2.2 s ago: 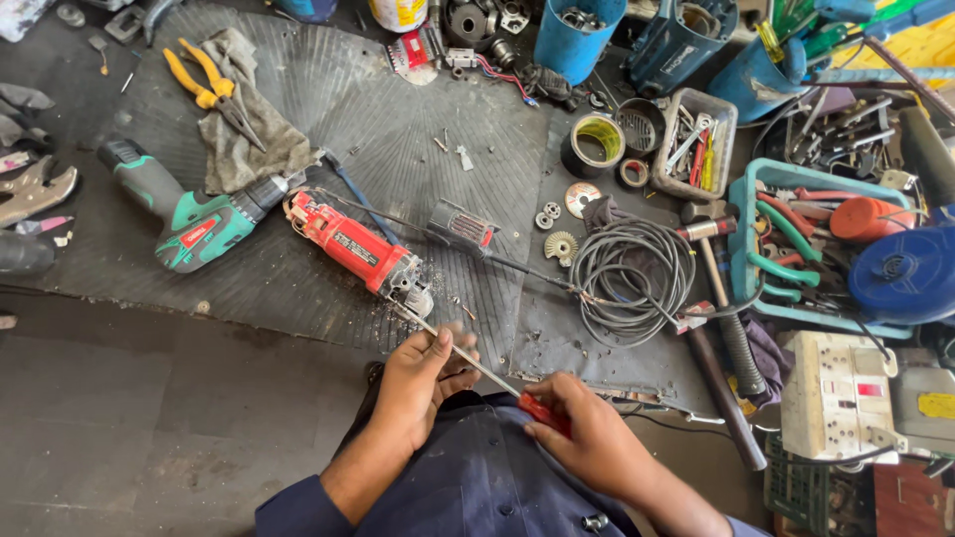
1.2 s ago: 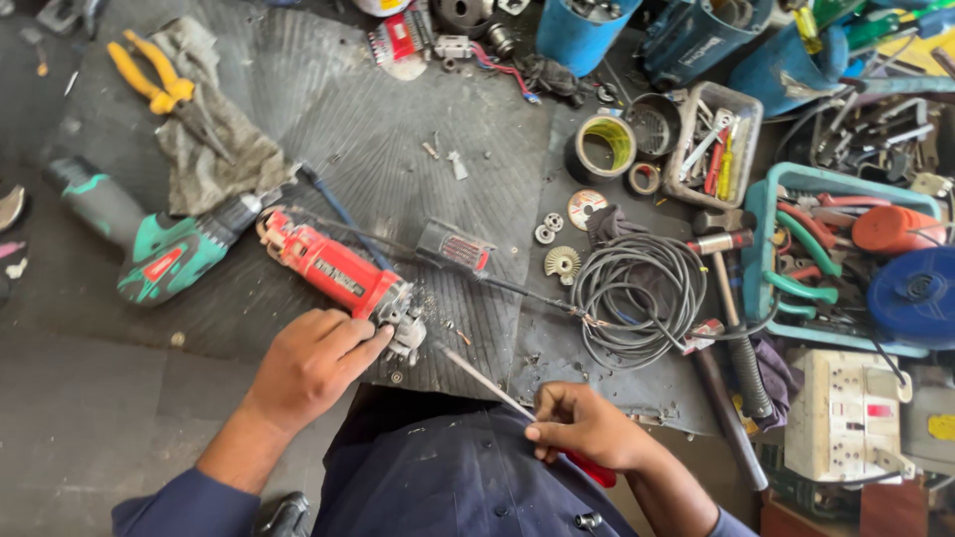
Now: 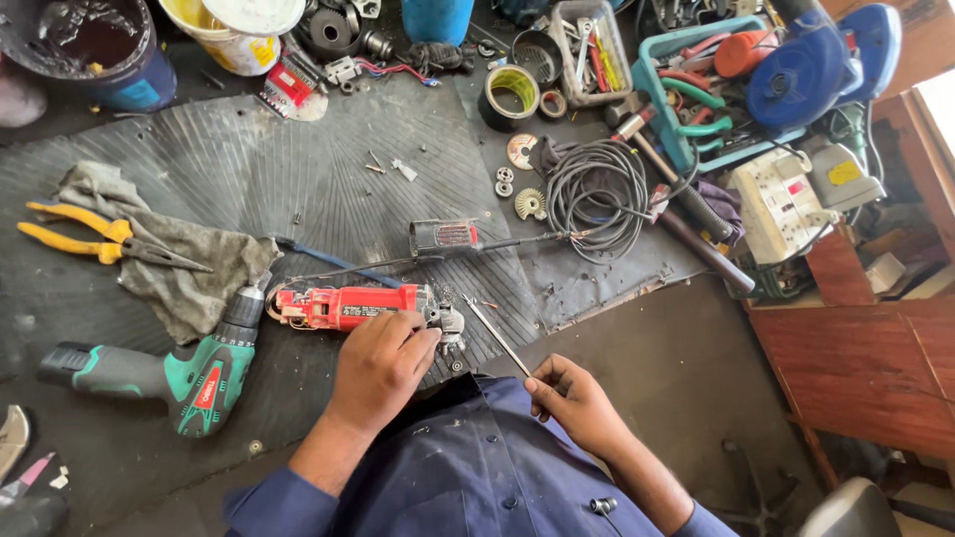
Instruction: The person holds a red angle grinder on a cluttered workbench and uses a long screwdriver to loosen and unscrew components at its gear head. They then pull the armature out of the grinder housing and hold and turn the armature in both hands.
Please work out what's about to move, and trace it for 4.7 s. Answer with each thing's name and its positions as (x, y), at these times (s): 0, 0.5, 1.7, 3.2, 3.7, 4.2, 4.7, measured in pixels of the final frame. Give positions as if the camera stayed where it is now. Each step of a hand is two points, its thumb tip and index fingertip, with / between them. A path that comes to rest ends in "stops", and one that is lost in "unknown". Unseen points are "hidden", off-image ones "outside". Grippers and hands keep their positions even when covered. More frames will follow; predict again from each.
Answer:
red angle grinder body: (351, 307) (362, 312) (344, 315) (343, 303) (343, 305) (332, 302) (335, 300)
long red-handled screwdriver: (530, 376) (525, 371) (551, 379) (531, 369) (531, 371) (526, 371) (539, 354)
metal grinder gear head: (445, 319) (444, 317) (446, 283) (441, 307) stops
left hand: (433, 342)/(435, 333) (399, 196)/(391, 181) (437, 325)/(429, 266) (435, 347)/(423, 278) (425, 358)/(426, 277) (405, 349)/(417, 288) (414, 334)/(442, 267)
right hand: (529, 381)/(534, 389) (526, 380)/(529, 386) (551, 391)/(545, 388) (569, 394)/(552, 365) (572, 388)/(555, 373) (567, 386)/(554, 398) (579, 374)/(571, 346)

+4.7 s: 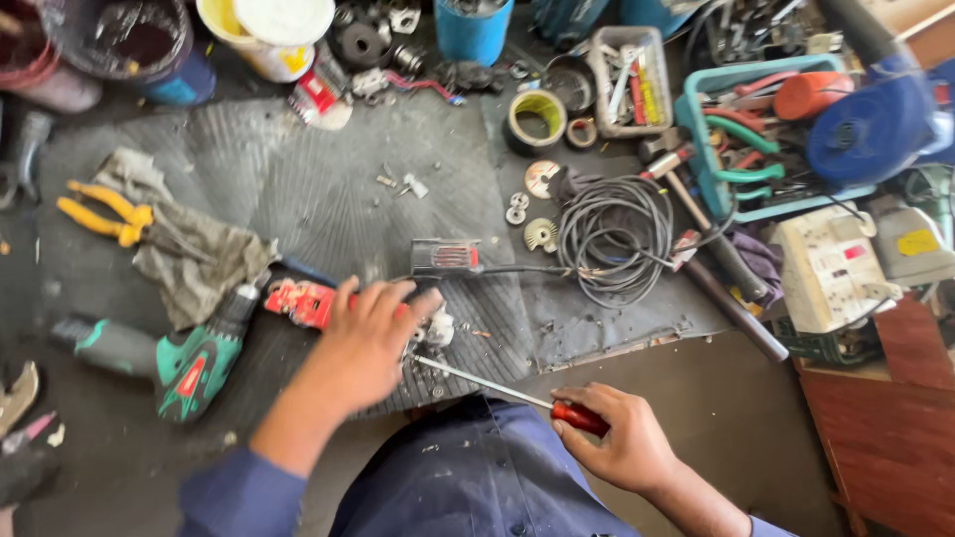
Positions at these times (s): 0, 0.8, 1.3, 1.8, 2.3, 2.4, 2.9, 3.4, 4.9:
left hand: (397, 354)/(431, 292) (442, 375)/(431, 365) (439, 372)/(435, 355) (442, 378)/(435, 369) (436, 372)/(426, 368) (439, 388)/(431, 372) (465, 352)/(482, 354) (457, 361)/(471, 332) (430, 353)/(441, 342)
right hand: (561, 426)/(558, 394) (574, 437)/(583, 418) (580, 434)/(571, 410) (570, 430)/(563, 412) (572, 433)/(564, 421) (573, 437)/(569, 426) (576, 431)/(586, 403) (576, 432)/(582, 405) (524, 401)/(517, 409)

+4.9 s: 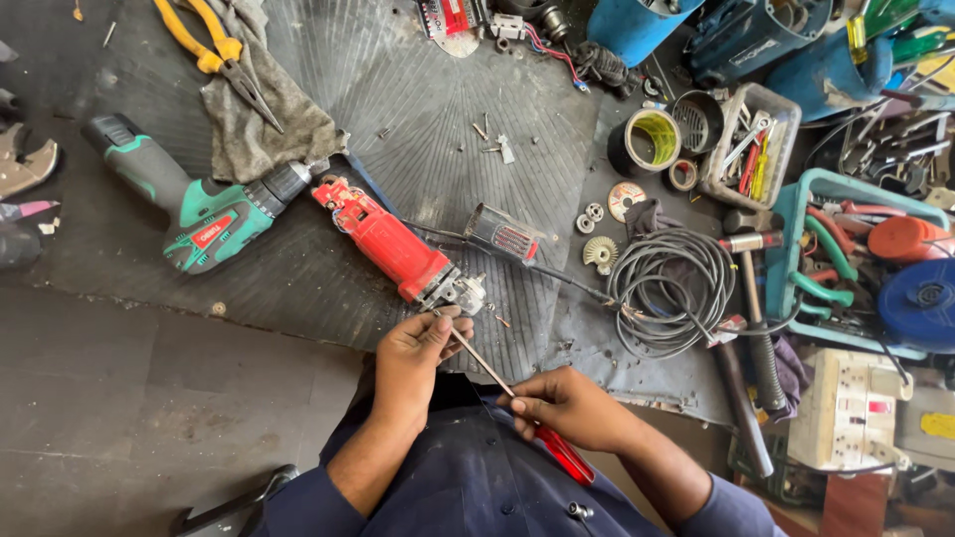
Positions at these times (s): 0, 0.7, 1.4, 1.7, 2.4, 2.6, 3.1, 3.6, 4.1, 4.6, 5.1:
red angle grinder body: (386, 242) (386, 242) (386, 242) (386, 242) (386, 242) (386, 242) (385, 238) (381, 234) (398, 254) (369, 257) (361, 267)
long red-handled screwdriver: (515, 398) (521, 391) (515, 393) (516, 390) (519, 402) (521, 391) (579, 326) (591, 338) stops
metal grinder gear head: (460, 292) (460, 292) (460, 292) (460, 292) (460, 292) (460, 292) (466, 296) (466, 299) (466, 301) (448, 333) (565, 196)
left hand: (446, 318)/(458, 312) (445, 307)/(454, 307) (466, 329)/(465, 342) (457, 341)/(469, 316) (447, 323)/(460, 316) (446, 324)/(451, 313) (424, 328)/(444, 304) (505, 303)/(524, 297) (500, 180)/(521, 147) (386, 293)/(417, 273) (376, 299)/(412, 289)
right hand: (513, 405)/(501, 409) (514, 391)/(498, 397) (506, 391)/(497, 393) (513, 379)/(502, 390) (499, 394)/(501, 389) (494, 380)/(489, 381) (553, 331)/(547, 314) (642, 183)/(667, 160) (663, 191)/(599, 184) (443, 362)/(471, 329) (539, 206)/(589, 173)

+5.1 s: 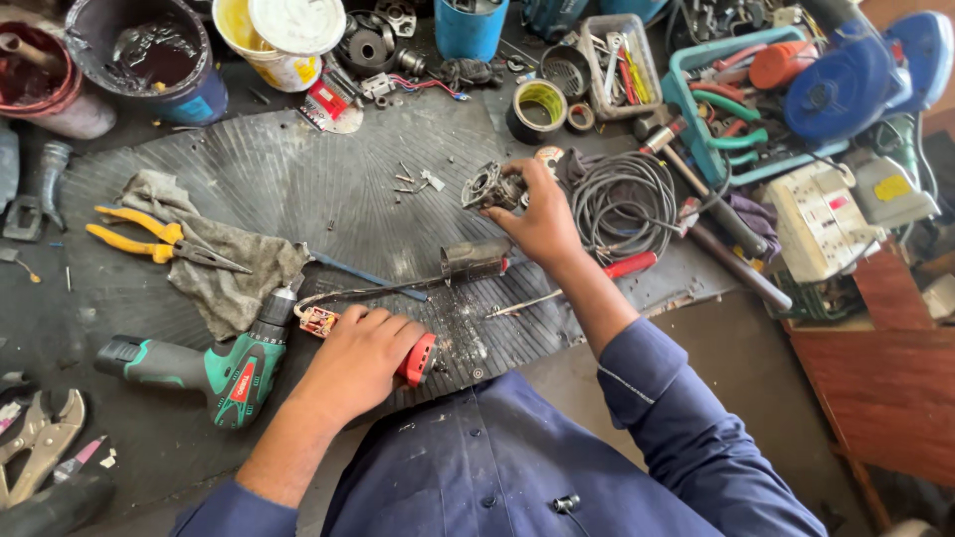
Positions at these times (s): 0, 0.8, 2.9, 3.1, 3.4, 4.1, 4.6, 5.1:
red angle grinder body: (370, 340) (403, 328) stops
long red-handled screwdriver: (575, 288) (580, 277) (553, 276) stops
metal grinder gear head: (494, 189) (483, 206) stops
large blue-handled screwdriver: hidden hidden hidden hidden (643, 129) (430, 256) (432, 258) (446, 258)
left hand: (397, 358)/(421, 332) (449, 345)/(440, 289) (451, 348)/(437, 284) (452, 346)/(437, 284) (471, 341)/(444, 277) (455, 313)/(446, 299) (461, 312)/(447, 302) (465, 317)/(448, 303)
right hand: (479, 209)/(501, 162) (542, 311)/(538, 291) unknown

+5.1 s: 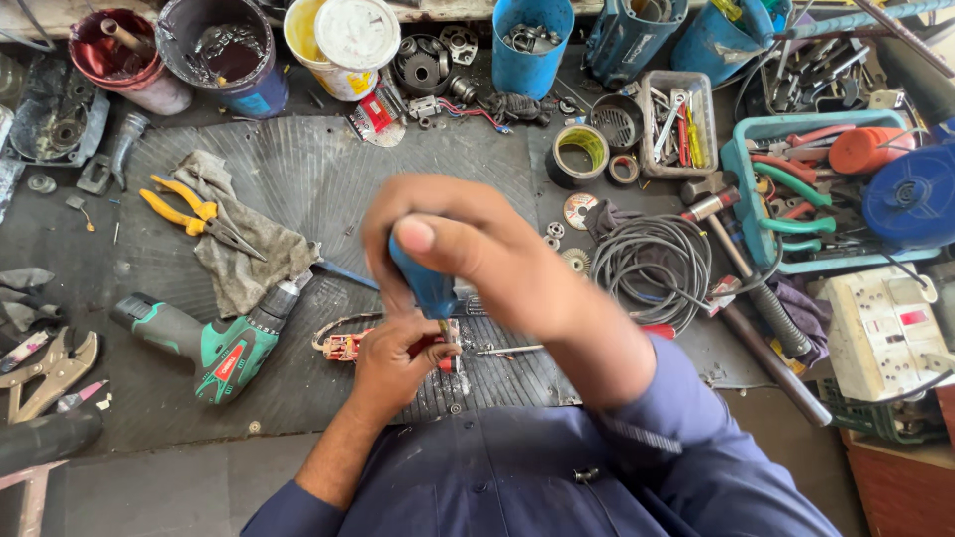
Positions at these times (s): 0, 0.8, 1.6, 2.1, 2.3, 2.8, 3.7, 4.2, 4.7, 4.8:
red angle grinder body: (388, 348) (408, 346) (376, 348) (363, 344) stops
large blue-handled screwdriver: (433, 292) (334, 248) (303, 216) (303, 216) (303, 216) (303, 216) (303, 216) (303, 216) hidden hidden
motor armature with bearing plate: hidden hidden (465, 360) (487, 415) (464, 427) (471, 470) outside (499, 533) outside outside
left hand: (457, 351)/(443, 333) (389, 323)/(389, 317) (410, 384)/(428, 324) (408, 427)/(418, 364) (401, 430)/(411, 394) (397, 467)/(405, 440) (414, 499)/(428, 481) outside outside outside
right hand: (408, 214)/(389, 275) (449, 341)/(451, 257) (494, 397)/(490, 354) (510, 461)/(538, 411) (494, 480)/(521, 425) (564, 465)/(510, 463) outside outside outside outside

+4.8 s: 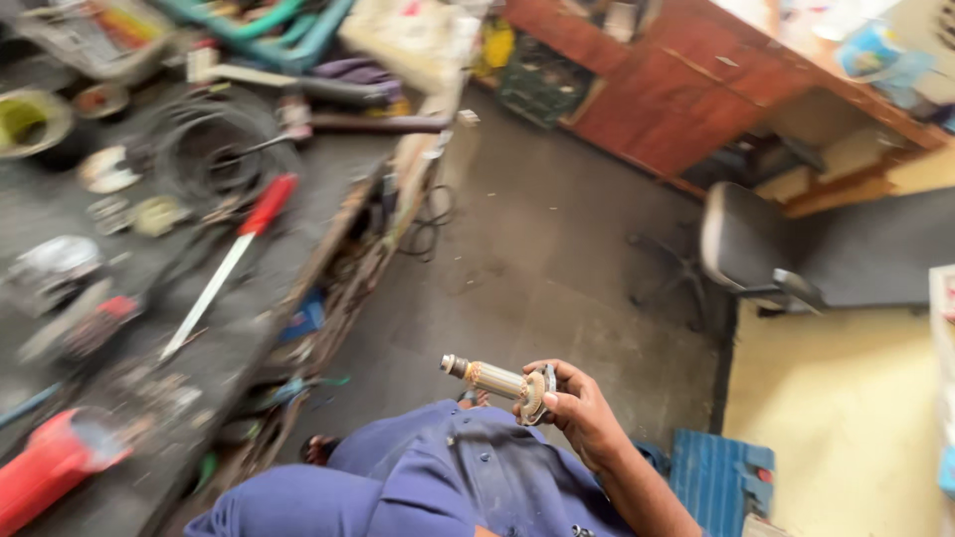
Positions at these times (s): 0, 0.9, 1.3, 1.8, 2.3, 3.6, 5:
motor armature with bearing plate: (497, 382) (773, 270) (748, 198) (767, 139) (732, 135) (494, 411) outside
left hand: (594, 534)/(645, 500) (778, 267)/(818, 241) (717, 185)/(723, 166) (743, 126)/(720, 139) (734, 161)/(706, 128) (489, 429)/(502, 397) outside
right hand: (547, 395)/(528, 371) (764, 299)/(736, 284) (786, 217)/(756, 208) (806, 142)/(777, 132) (762, 131)/(727, 105) (534, 423)/(415, 345) outside/(10, 318)

